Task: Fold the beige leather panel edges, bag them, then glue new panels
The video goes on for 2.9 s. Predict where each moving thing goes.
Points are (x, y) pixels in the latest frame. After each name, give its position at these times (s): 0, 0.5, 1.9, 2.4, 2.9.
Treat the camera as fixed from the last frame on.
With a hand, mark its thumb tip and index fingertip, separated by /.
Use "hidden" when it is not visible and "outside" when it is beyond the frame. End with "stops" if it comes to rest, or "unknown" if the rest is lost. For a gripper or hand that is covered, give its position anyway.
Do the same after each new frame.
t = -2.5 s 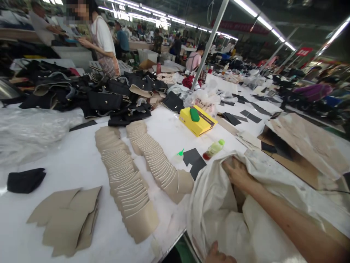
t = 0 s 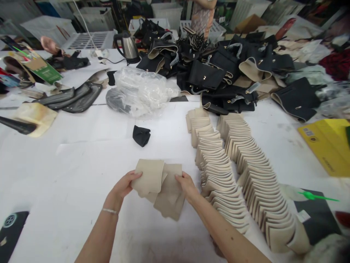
small bunch of beige leather panels: (159, 184) (155, 181) (157, 186) (155, 180) (159, 206)
left hand: (143, 174)/(147, 173) (139, 172)/(142, 167) (141, 183)/(145, 178) (144, 180)/(148, 173) (145, 206)/(150, 198)
right hand: (173, 173)/(172, 174) (178, 176)/(177, 170) (180, 199)/(179, 194) (165, 174)/(163, 174) (177, 210)/(173, 206)

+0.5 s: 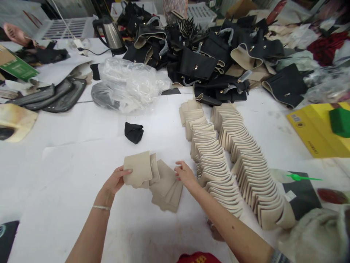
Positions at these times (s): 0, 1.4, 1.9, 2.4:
small bunch of beige leather panels: (150, 178) (153, 182) (150, 176) (156, 202)
left hand: (133, 171)/(137, 165) (136, 181)/(141, 175) (140, 177)/(144, 170) (142, 204)/(147, 195)
right hand: (174, 171)/(173, 165) (177, 192)/(176, 188) (161, 170)/(158, 169) (174, 204)/(170, 200)

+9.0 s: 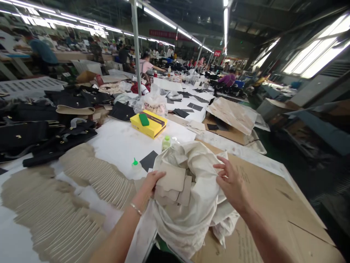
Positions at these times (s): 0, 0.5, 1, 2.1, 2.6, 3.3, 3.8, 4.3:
small bunch of beige leather panels: (172, 184) (199, 192) (187, 187) stops
left hand: (166, 172)/(166, 175) (195, 201)/(192, 184) (94, 260)/(101, 236) (69, 262)/(77, 244) (72, 255)/(80, 236) (71, 256)/(76, 231) (88, 246)/(78, 231) (77, 260)/(81, 230)
right hand: (219, 177)/(217, 159) (230, 176)/(224, 167) (171, 180)/(169, 171) (90, 229)/(76, 238) (95, 221)/(81, 228) (92, 214)/(76, 221) (87, 213)/(78, 209) (96, 222)/(90, 212)

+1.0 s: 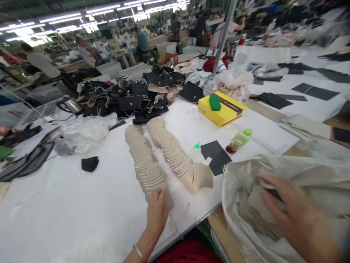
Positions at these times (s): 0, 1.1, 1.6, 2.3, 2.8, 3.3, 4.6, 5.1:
thick stack of beige leather panels: hidden (156, 190) (156, 190) (155, 190) (156, 188) (158, 192) (145, 200) (150, 193)
left hand: (163, 203)/(169, 191) (150, 191)/(153, 183) (151, 188)/(155, 180) (151, 188)/(154, 176) (159, 189)/(155, 177) (153, 193)/(156, 177) (137, 202)/(139, 187) (137, 196)/(141, 183)
right hand: (261, 192)/(257, 178) (162, 180)/(154, 180) (164, 177)/(156, 175) (163, 171)/(155, 169) (160, 168)/(155, 162) (165, 178)/(162, 168) (148, 209)/(152, 191) (152, 195)/(157, 179)

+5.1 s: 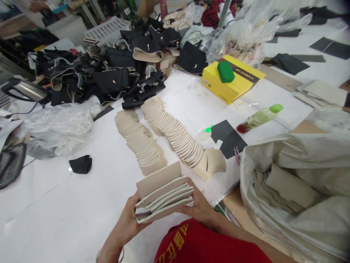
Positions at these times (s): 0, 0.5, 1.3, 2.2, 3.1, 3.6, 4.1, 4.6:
thick stack of beige leather panels: (164, 194) (183, 189) (209, 186) (307, 190) (299, 202) (299, 202) (309, 202) (314, 196)
left hand: (155, 212)/(156, 193) (180, 208)/(180, 185) (210, 202)/(202, 173) (327, 188)/(309, 171) (289, 210)/(282, 178) (286, 210)/(278, 178) (299, 206)/(273, 180) (284, 200)/(300, 195)
right hand: (176, 210)/(175, 184) (196, 208)/(195, 184) (226, 211)/(225, 181) outside/(344, 188) (337, 212)/(340, 212) (333, 215)/(338, 216) outside outside

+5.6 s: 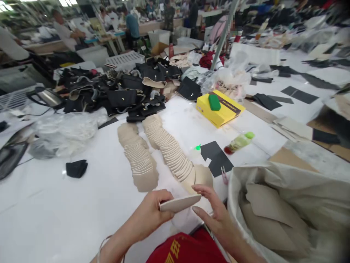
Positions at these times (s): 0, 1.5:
single beige leather panel: (180, 203) (130, 238)
left hand: (170, 214)/(172, 214) (129, 217)/(129, 218)
right hand: (195, 205)/(195, 190) (134, 211)/(137, 220)

